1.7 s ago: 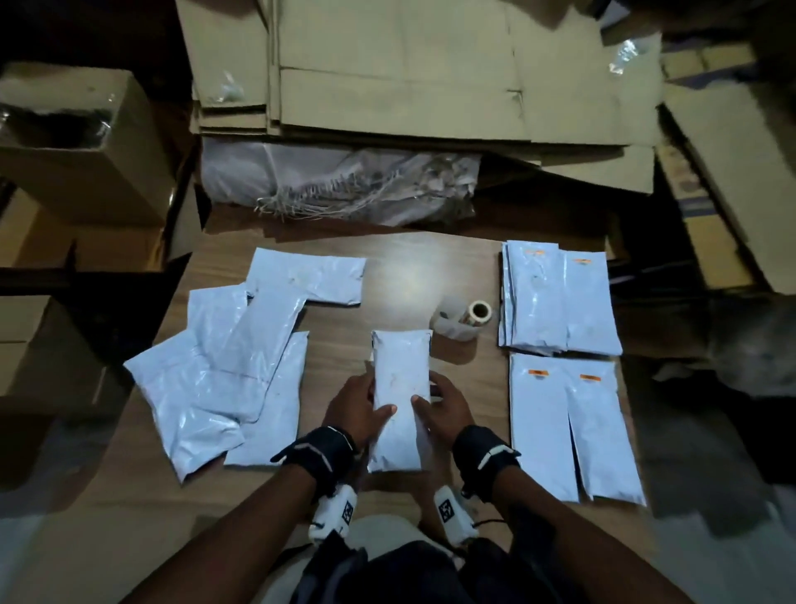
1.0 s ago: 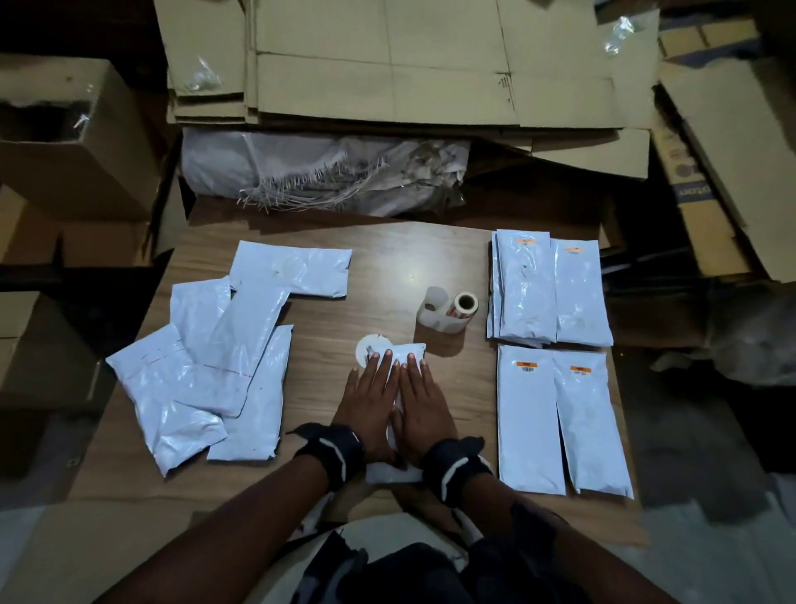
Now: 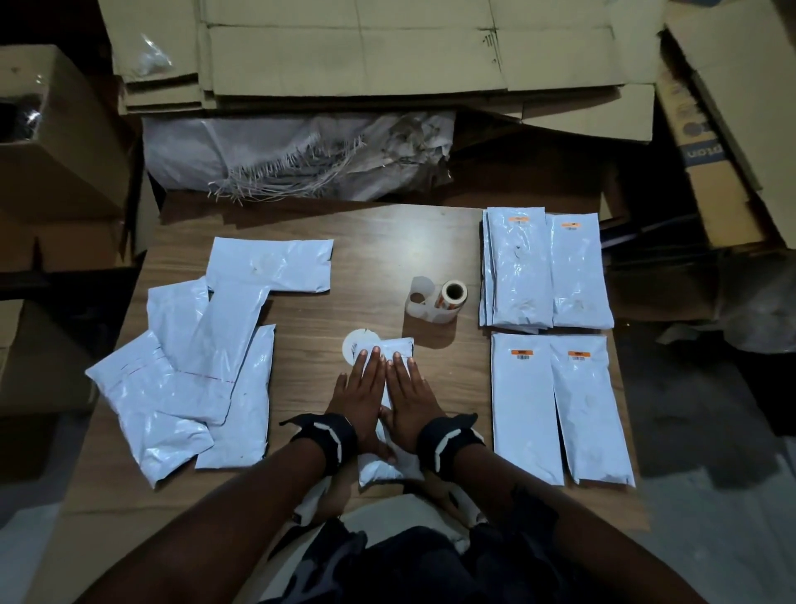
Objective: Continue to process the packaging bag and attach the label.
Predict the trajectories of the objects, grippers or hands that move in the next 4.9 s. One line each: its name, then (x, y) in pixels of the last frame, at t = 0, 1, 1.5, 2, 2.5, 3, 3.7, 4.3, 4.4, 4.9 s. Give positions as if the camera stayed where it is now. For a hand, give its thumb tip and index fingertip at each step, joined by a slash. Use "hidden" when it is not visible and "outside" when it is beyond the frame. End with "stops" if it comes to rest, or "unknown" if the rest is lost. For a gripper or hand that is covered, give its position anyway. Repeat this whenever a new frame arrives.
orange barcode label: hidden hidden hidden hidden hidden (482, 316) (455, 346) (399, 364) (393, 369) (391, 394)
left hand: (399, 455)/(381, 358) (453, 325)/(455, 308) (451, 326)/(459, 313) (452, 327)/(458, 317) (454, 321)/(459, 311) (448, 323)/(455, 311) (452, 340)/(452, 356) (394, 366)/(394, 377) (389, 369)/(389, 380) (383, 393)/(370, 413)
right hand: (379, 405)/(392, 363) (461, 313)/(462, 303) (466, 317)/(464, 310) (467, 320)/(464, 317) (463, 317)/(461, 312) (492, 311)/(492, 321) (471, 340)/(484, 361) (409, 362)/(408, 372) (402, 371)/(404, 381) (405, 401)/(402, 410)

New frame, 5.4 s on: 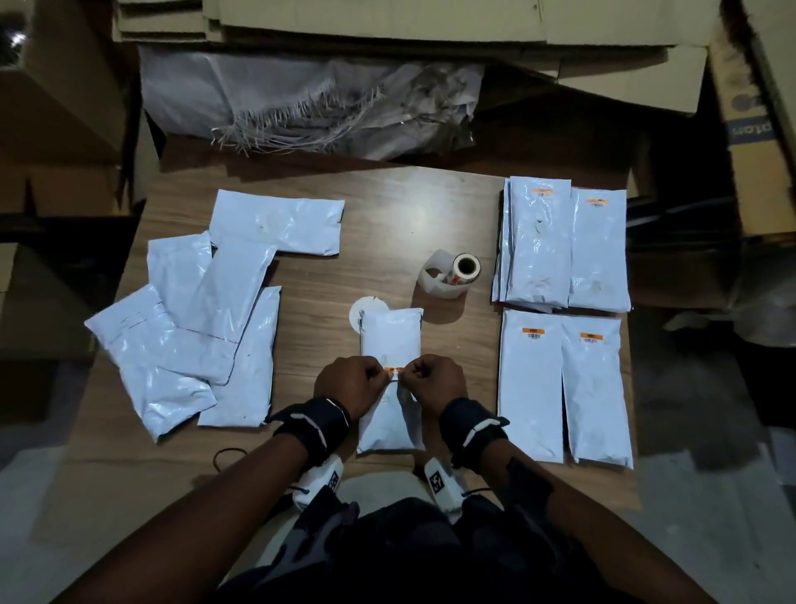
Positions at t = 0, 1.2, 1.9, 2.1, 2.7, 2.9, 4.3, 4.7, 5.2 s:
white packaging bag: (392, 384) (392, 384) (394, 387) (392, 386) (392, 386) (394, 390) (598, 388) (613, 386) (612, 388)
orange barcode label: (394, 372) (394, 370) (394, 370) (394, 370) (394, 370) (395, 372) (588, 369) (601, 370) (603, 373)
left hand: (389, 369)/(379, 380) (387, 407)/(366, 365) (386, 413)/(383, 352) (377, 417)/(396, 369) (381, 410)/(363, 365) (399, 403)/(379, 353) (595, 414)/(576, 325) (616, 419)/(589, 331) (613, 428)/(594, 338)
right hand: (404, 374)/(406, 380) (401, 410)/(417, 370) (402, 399)/(416, 352) (402, 417)/(394, 375) (400, 417)/(417, 374) (394, 405)/(417, 368) (600, 407)/(623, 347) (615, 403)/(625, 353) (610, 393)/(617, 371)

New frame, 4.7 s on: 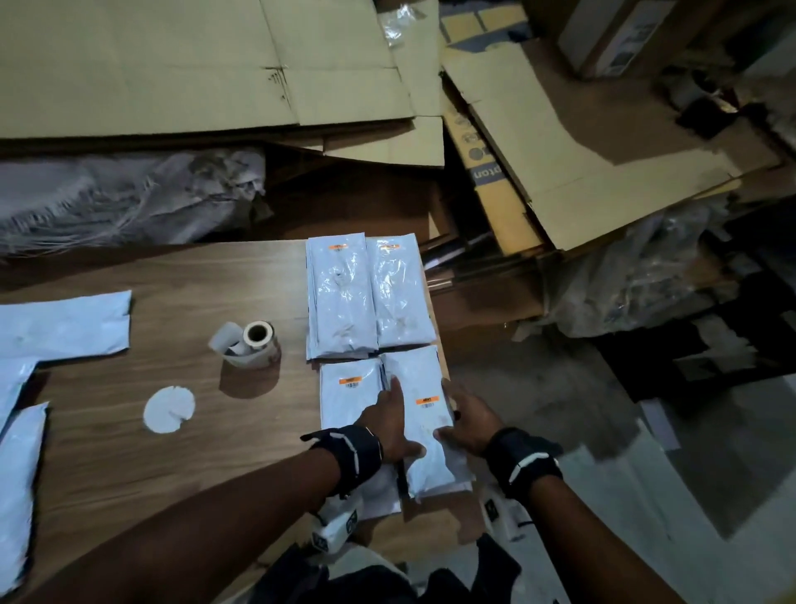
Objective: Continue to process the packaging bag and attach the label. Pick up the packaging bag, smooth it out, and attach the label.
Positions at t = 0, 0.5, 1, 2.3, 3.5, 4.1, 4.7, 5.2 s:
white packaging bag: outside outside outside outside outside outside (1, 457) (141, 465)
left hand: (429, 450)/(395, 368) (426, 461)/(398, 374) (431, 466)/(420, 374) (358, 417)/(368, 358) outside outside outside (96, 501)/(79, 429)
right hand: (433, 433)/(439, 380) (426, 424)/(433, 399) (415, 410)/(424, 371) (370, 379)/(383, 335) outside outside/(7, 444) (19, 460)/(46, 424) (165, 478)/(172, 446)

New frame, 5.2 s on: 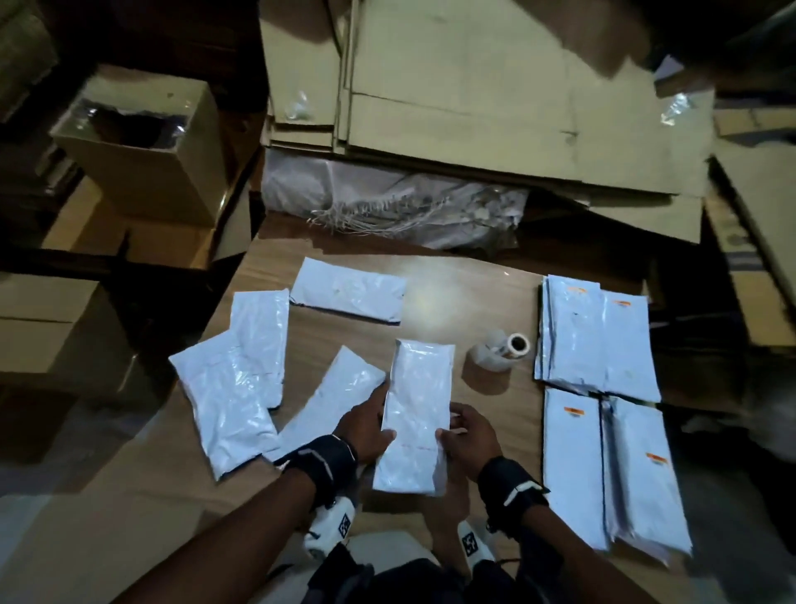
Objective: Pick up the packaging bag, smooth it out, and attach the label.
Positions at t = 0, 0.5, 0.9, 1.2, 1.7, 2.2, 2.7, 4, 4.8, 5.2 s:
white packaging bag: (414, 417) (445, 452) stops
orange barcode label: hidden hidden hidden hidden hidden hidden hidden (505, 372) (524, 376) (524, 388)
left hand: (396, 432)/(388, 373) (435, 471)/(417, 412) (439, 497)/(445, 394) (435, 501)/(442, 397) (443, 491)/(447, 392) (503, 387)/(505, 348) (510, 375)/(503, 366) (500, 373)/(492, 371) (494, 361)/(489, 358) (502, 383)/(499, 374)
right hand: (438, 435)/(442, 411) (468, 461)/(472, 448) (443, 502)/(456, 403) (441, 502)/(452, 404) (443, 482)/(456, 403) (516, 412)/(520, 393) (529, 385)/(526, 372) (509, 379)/(503, 379) (535, 376)/(531, 380) (541, 391)/(534, 417)

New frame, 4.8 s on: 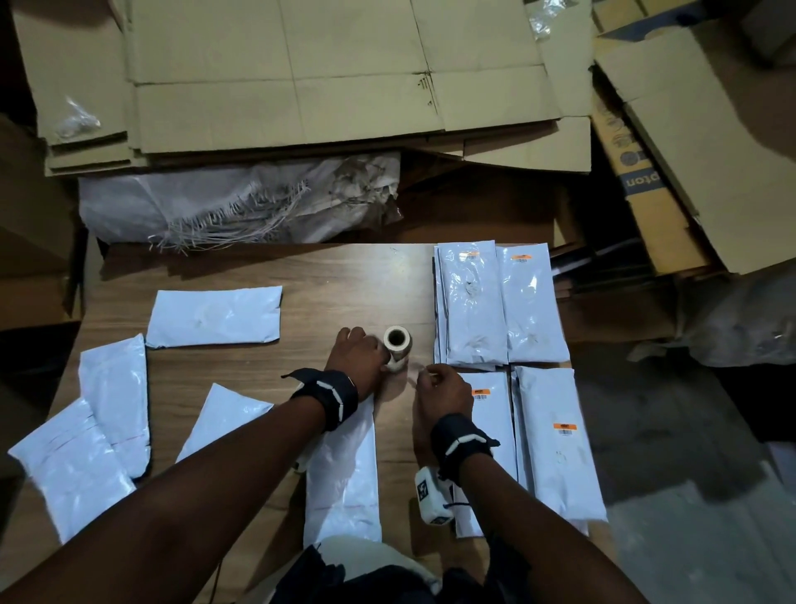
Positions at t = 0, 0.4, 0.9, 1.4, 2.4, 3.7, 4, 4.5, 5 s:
orange barcode label: (417, 369) (409, 388) (373, 427) (346, 440) (342, 418) hidden (343, 416) (342, 415) (347, 420)
left hand: (377, 363)/(376, 358) (373, 395)/(370, 385) (357, 428)/(357, 440) (330, 446)/(332, 455) (329, 418)/(330, 425) (330, 454)/(337, 412) (334, 449)/(321, 405) (326, 458)/(301, 407) (331, 498)/(323, 423)
right hand: (424, 368)/(426, 371) (423, 389)/(423, 418) (387, 423)/(395, 439) (354, 444)/(356, 445) (351, 413)/(356, 421) (343, 450)/(344, 412) (338, 455)/(363, 412) (345, 461)/(378, 425) (364, 487)/(370, 436)

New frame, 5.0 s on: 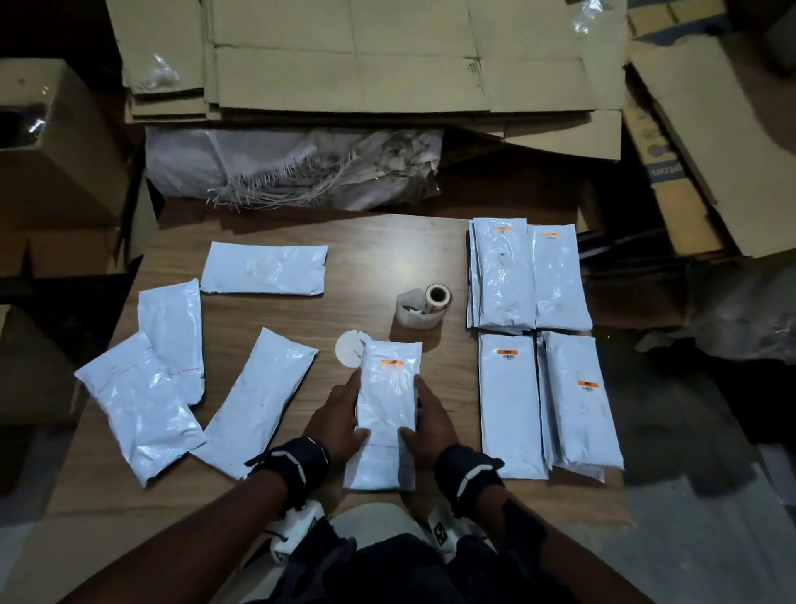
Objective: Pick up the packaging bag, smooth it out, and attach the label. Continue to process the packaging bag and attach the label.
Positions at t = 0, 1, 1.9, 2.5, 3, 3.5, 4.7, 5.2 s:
white packaging bag: (384, 416) (510, 406) stops
white packaging bag: (257, 402) (257, 402) (257, 402) (257, 402) (257, 402) (257, 402) (263, 396) (307, 402)
orange barcode label: (392, 364) (508, 351) (512, 353) stops
left hand: (375, 431)/(370, 363) (498, 438)/(488, 366) (542, 444)/(536, 352) (523, 458)/(529, 368) (537, 426)/(536, 355) (460, 368)/(453, 317) (248, 393)/(230, 356) (301, 398)/(290, 350)
right hand: (404, 424)/(411, 380) (523, 407)/(537, 359) (545, 390)/(575, 348) (547, 399)/(566, 360) (534, 393)/(562, 351) (468, 366)/(483, 319) (279, 400)/(298, 359) (316, 408)/(337, 361)

